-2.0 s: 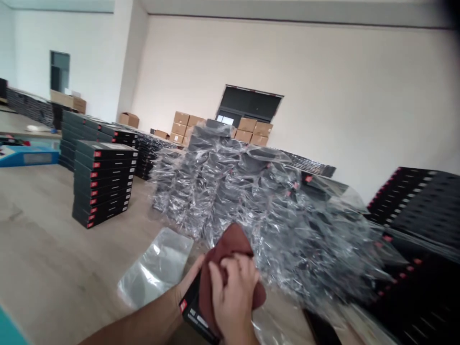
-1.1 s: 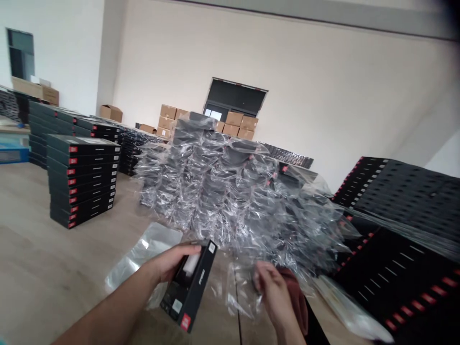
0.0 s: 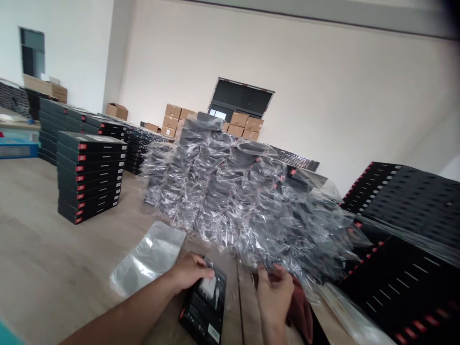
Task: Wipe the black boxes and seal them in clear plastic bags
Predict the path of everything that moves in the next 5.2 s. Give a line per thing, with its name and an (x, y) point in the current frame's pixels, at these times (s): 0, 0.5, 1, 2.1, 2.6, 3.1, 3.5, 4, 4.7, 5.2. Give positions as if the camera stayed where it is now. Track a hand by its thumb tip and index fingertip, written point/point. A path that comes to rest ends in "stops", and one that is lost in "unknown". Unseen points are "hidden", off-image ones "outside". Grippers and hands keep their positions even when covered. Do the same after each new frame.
black product box: (206, 303) (203, 298) (205, 296) (202, 299) (201, 293) (202, 290) (203, 287) (205, 286) (220, 286) (222, 291)
clear plastic bag: (234, 271) (219, 260) (235, 258) (223, 260) (221, 255) (224, 255) (224, 253) (223, 251) (229, 257) (230, 267)
left hand: (215, 274)/(210, 277) (211, 268)/(207, 272) (212, 270)/(214, 244) (210, 280)/(209, 262) (209, 272)/(208, 256) (208, 263)/(209, 252) (209, 257)/(210, 246) (205, 253)/(211, 248) (212, 278)/(209, 265) (214, 288)/(211, 274)
right hand: (256, 261)/(264, 265) (227, 267)/(230, 262) (261, 264)/(262, 262) (230, 263)/(229, 264) (229, 264)/(227, 263) (235, 267)/(234, 269) (235, 270)/(232, 273) (233, 266)/(231, 269) (231, 291)/(226, 269) (229, 304)/(222, 273)

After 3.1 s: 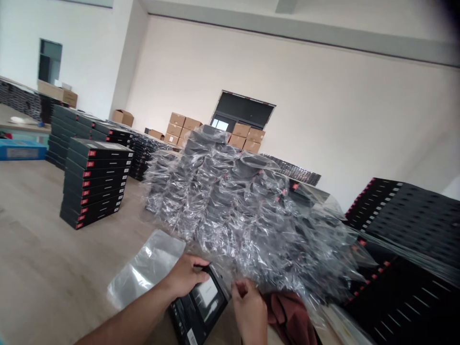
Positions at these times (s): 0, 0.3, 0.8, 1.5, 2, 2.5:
black product box: (201, 306) (202, 303) (203, 301) (220, 302) (222, 308) (226, 305)
clear plastic bag: (224, 268) (225, 266) (224, 264) (230, 271) (230, 282) (230, 289)
left hand: (207, 277)/(209, 264) (209, 270)/(210, 258) (205, 265)/(211, 261) (212, 293)/(209, 279) (214, 304)/(211, 289) (202, 329)/(205, 309)
right hand: (235, 281)/(234, 284) (235, 285)/(232, 289) (233, 281)/(232, 284) (232, 309)/(227, 284) (229, 323)/(222, 288) (231, 311)/(227, 288)

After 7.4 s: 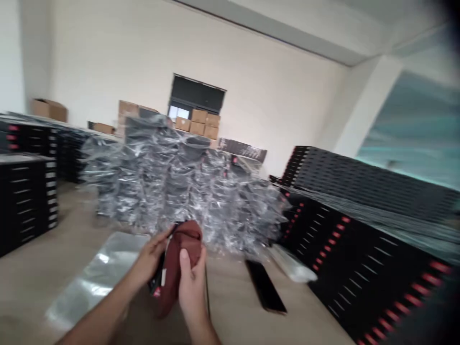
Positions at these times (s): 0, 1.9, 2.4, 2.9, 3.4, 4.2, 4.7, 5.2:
dark red cloth: (178, 259) (210, 262) stops
black product box: hidden hidden (163, 318) (159, 294) (162, 294) (161, 287) (158, 293) (161, 288)
clear plastic bag: hidden (157, 257) (190, 252) (190, 263) (182, 250) (180, 245) (182, 254) (179, 247)
right hand: (185, 248)/(190, 239) (170, 253)/(169, 254) (207, 242)/(206, 243) (206, 241)/(203, 241) (182, 256)/(187, 256) (190, 246)/(190, 247) (190, 248)/(189, 253) (182, 252)/(182, 257)

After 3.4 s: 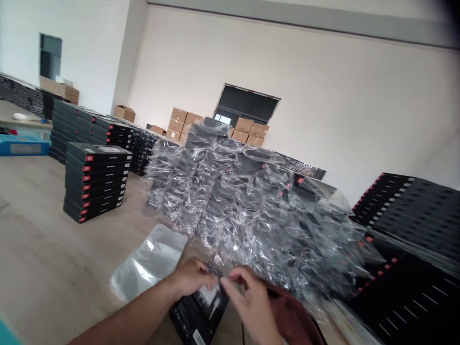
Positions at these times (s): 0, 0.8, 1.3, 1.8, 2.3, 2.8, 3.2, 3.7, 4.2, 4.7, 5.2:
black product box: (200, 310) (199, 301) (198, 307) (199, 302) (201, 300) (201, 303) (199, 304) (197, 312) (199, 299) (200, 295) (204, 287)
clear plastic bag: (224, 268) (222, 262) (224, 273) (221, 264) (223, 263) (224, 265) (224, 265) (221, 264) (221, 261) (224, 261) (225, 255)
left hand: (219, 276)/(212, 286) (214, 281)/(210, 277) (203, 287)/(211, 267) (206, 283)/(211, 255) (208, 278)/(216, 255) (205, 284)/(210, 245) (204, 285)/(215, 269) (205, 295)/(216, 270) (205, 278)/(210, 260) (205, 267)/(209, 255) (207, 257)/(209, 244)
right hand: (225, 277)/(229, 277) (234, 268)/(232, 268) (232, 269)/(230, 274) (225, 271)/(223, 276) (228, 273)/(226, 271) (228, 270)/(226, 267) (229, 270)/(228, 268) (238, 268)/(236, 263) (229, 270)/(226, 271) (235, 272)/(236, 275) (232, 276)/(230, 277)

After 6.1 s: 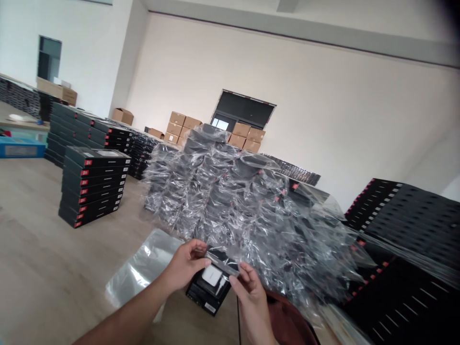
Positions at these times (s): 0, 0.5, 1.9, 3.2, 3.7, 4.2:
black product box: (211, 283) (212, 284) (231, 286) hidden hidden hidden
black product box: (98, 156) (98, 156) (98, 156) (154, 131) (142, 134) (143, 162)
clear plastic bag: (222, 258) (221, 265) (230, 289) hidden hidden hidden
left hand: (210, 262)/(209, 249) (211, 256)/(202, 261) (216, 304)/(217, 285) (155, 149)/(151, 154) (158, 126)/(145, 132) (141, 167)/(146, 156)
right hand: (233, 275)/(238, 263) (214, 304)/(211, 281) (245, 272)/(242, 268) unknown

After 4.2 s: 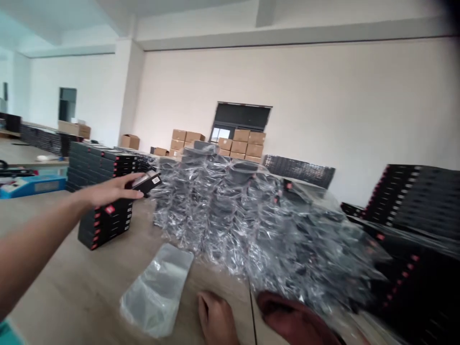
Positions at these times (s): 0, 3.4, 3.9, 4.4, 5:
black product box: (147, 183) hidden hidden (224, 300) (214, 331)
clear plastic bag: hidden (166, 287) (165, 288) (226, 261) (237, 289)

